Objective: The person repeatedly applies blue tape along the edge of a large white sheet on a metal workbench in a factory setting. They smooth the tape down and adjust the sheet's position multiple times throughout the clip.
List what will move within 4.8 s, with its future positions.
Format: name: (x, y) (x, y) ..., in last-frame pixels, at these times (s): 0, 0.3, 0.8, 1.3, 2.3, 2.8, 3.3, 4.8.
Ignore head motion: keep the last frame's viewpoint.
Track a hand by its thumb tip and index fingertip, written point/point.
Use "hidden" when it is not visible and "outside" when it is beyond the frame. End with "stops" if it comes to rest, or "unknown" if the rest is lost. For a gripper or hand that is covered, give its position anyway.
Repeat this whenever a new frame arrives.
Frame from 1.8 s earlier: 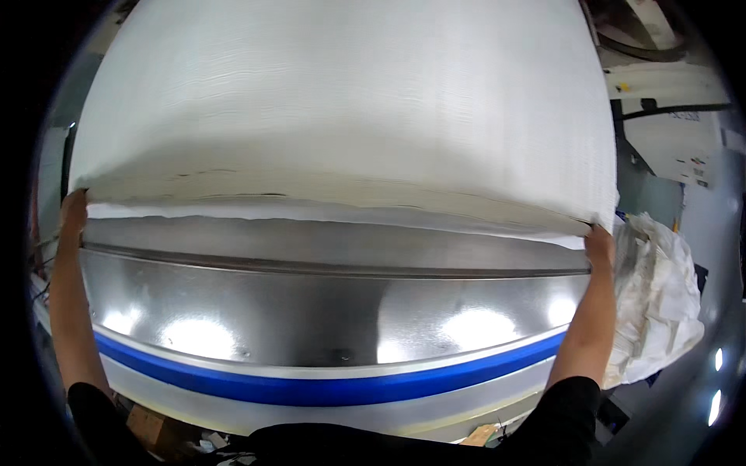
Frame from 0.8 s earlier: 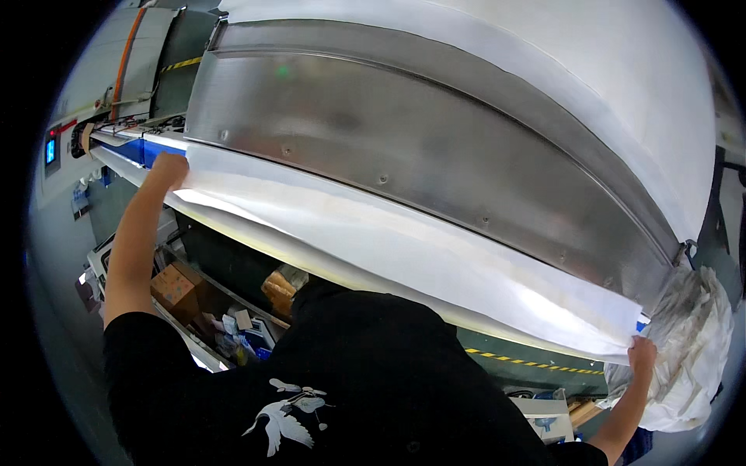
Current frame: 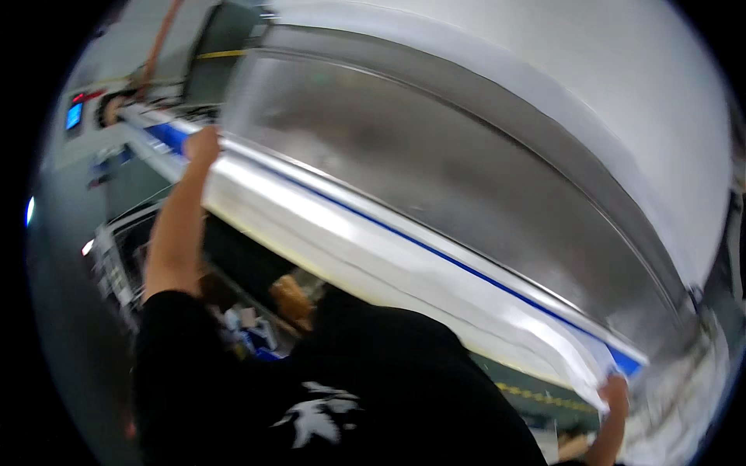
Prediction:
long stack of folded white tissue: (390, 259) (412, 271) (349, 236) (349, 236) (349, 236) (349, 236) hidden hidden
long stack of folded white tissue: hidden hidden hidden hidden hidden (408, 40) (401, 46) (525, 87)
left hand: (213, 140)/(212, 137) (236, 143)/(237, 135) (258, 127)/(254, 117) (318, 70)/(311, 51) (303, 43)/(294, 24) (296, 15)/outside (281, 33)/(282, 16) (213, 22)/(221, 16)
right hand: (600, 391)/(607, 383) (578, 371)/(586, 358) (583, 324)/(585, 328) (429, 74)/(440, 78) outside outside (378, 15)/(396, 24) (701, 311)/(706, 298)

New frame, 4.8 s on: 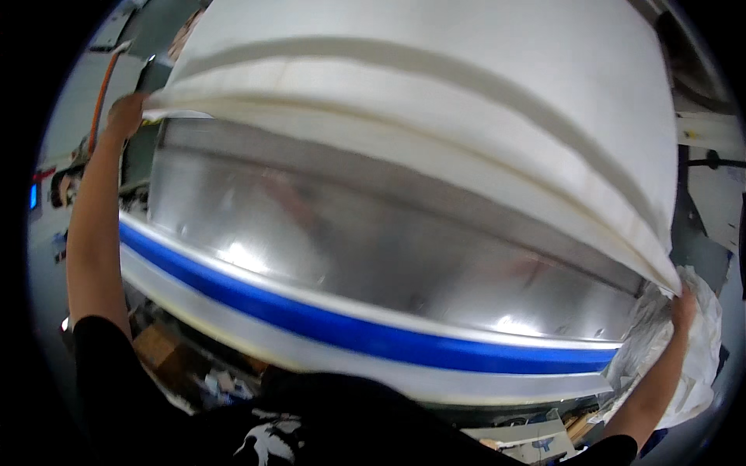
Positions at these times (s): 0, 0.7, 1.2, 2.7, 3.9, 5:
long stack of folded white tissue: (414, 126) (343, 341) (311, 307) (214, 312) (214, 312) hidden
left hand: (136, 105)/(143, 97) (163, 255)/(165, 251) (155, 222)/(155, 222) (325, 410)/(329, 405) (347, 374)/(348, 360) (308, 329)/(304, 320)
right hand: (678, 299)/(682, 284) (598, 399)/(600, 393) (588, 394)/(591, 393) (385, 416)/(380, 411) (380, 387)/(385, 373) (373, 341)/(383, 331)

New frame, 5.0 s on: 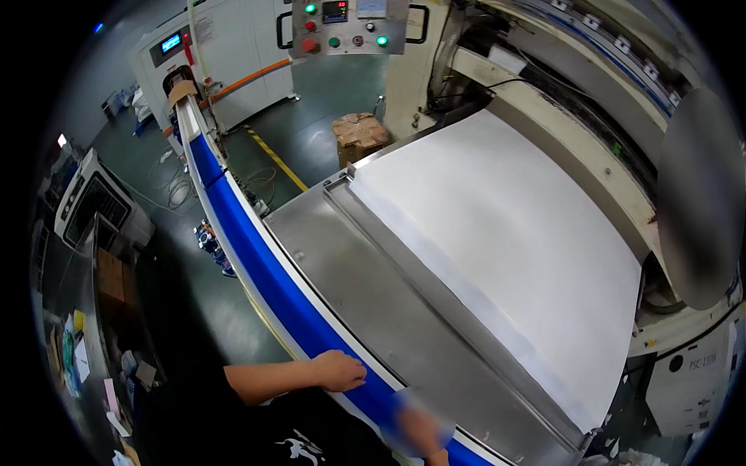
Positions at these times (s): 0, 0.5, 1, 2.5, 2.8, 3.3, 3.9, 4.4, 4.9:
long stack of folded white tissue: hidden hidden hidden (433, 276) (432, 275) (421, 300) (430, 346) (430, 349) (427, 322)
left hand: (362, 385)/(355, 380) (358, 284)/(359, 277) (366, 245)/(367, 231) (365, 195)/(370, 182) (366, 195)/(372, 183) (345, 195)/(357, 185) (326, 169)/(330, 167) (329, 170)/(331, 169) (301, 168)/(308, 171)
right hand: (398, 415)/(401, 414) (397, 329)/(399, 332) (394, 200)/(398, 203) (393, 184)/(396, 187) (390, 183)/(394, 186) (461, 275)/(464, 287) (575, 406)/(574, 413) (588, 438)/(591, 431) outside/(609, 461)

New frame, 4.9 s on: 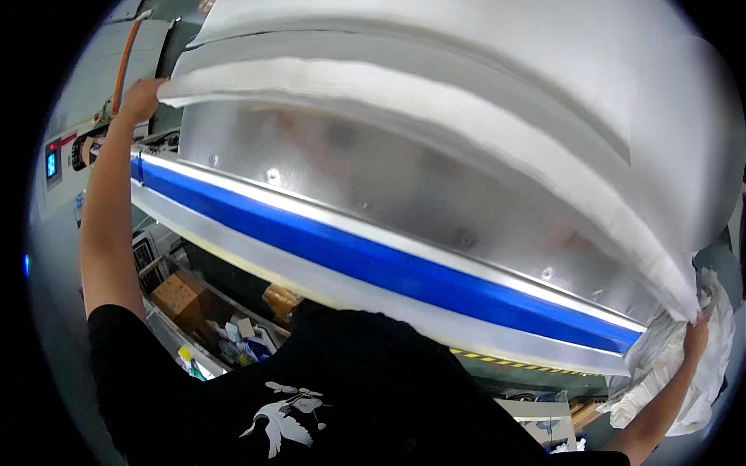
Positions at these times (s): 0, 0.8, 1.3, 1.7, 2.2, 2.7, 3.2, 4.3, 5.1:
long stack of folded white tissue: (437, 107) (367, 258) (391, 271) (357, 249) (357, 249) (357, 249) (357, 249) (357, 249) hidden
left hand: (158, 95)/(169, 85) (196, 187)/(194, 185) (208, 165)/(209, 157) (219, 160)/(220, 155) (255, 103)/(251, 92) (266, 83)/(258, 67) (268, 82)/(259, 65) (237, 40)/(228, 24) (233, 54)/(223, 42)
right hand: (691, 332)/(696, 317) (617, 374)/(618, 373) (586, 361)/(594, 351) (575, 348)/(579, 343) (541, 267)/(546, 266) (279, 26)/(291, 24) (250, 6)/(260, 3) stops

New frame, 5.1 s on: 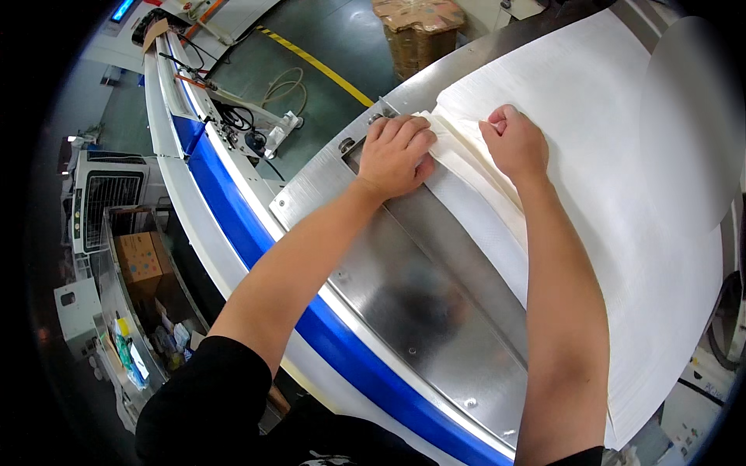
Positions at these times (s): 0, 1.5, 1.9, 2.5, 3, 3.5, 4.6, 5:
long stack of folded white tissue: (508, 221) (512, 314) (544, 293) (401, 397) (374, 378) (403, 399) stops
left hand: (425, 156)/(433, 136) (376, 83)/(376, 83) (351, 69)/(367, 67) (236, 257)/(240, 252) (264, 206)/(258, 194) (362, 256)/(362, 248) (446, 236)/(452, 208) (444, 237)/(450, 208)
right hand: (487, 126)/(497, 126) (604, 452)/(609, 446) outside outside outside outside (506, 153)/(509, 149) (487, 117)/(492, 120)

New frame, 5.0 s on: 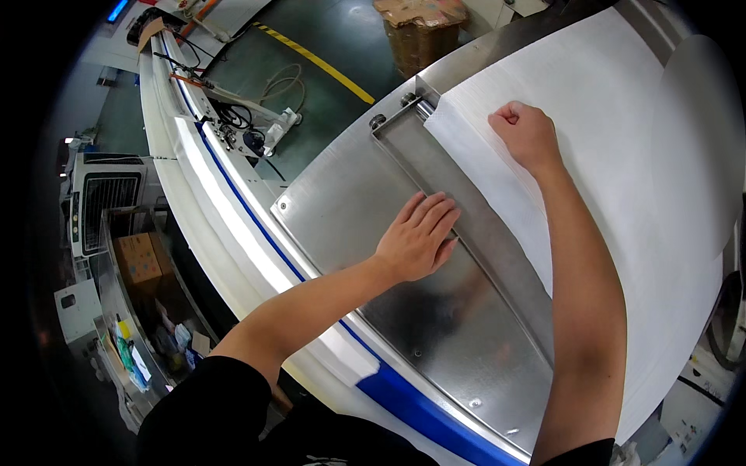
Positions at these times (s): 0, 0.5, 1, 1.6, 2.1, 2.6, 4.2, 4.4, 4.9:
long stack of folded white tissue: hidden (517, 219) (517, 220) (509, 238) (520, 273) (496, 296) (377, 371) (393, 376) (386, 375)
left hand: (452, 240)/(458, 211) (455, 135)/(472, 107) (453, 138)/(462, 118) (416, 138)/(444, 118) (408, 91)/(417, 87) (364, 63)/(373, 60) (241, 228)/(239, 222) (262, 237)/(262, 220) (291, 243)/(290, 225)
right hand: (496, 117)/(501, 120) (499, 117)/(504, 120) (500, 118)/(505, 121) (579, 292)/(570, 303) (619, 408)/(609, 415) (606, 443)/(611, 437) outside outside outside

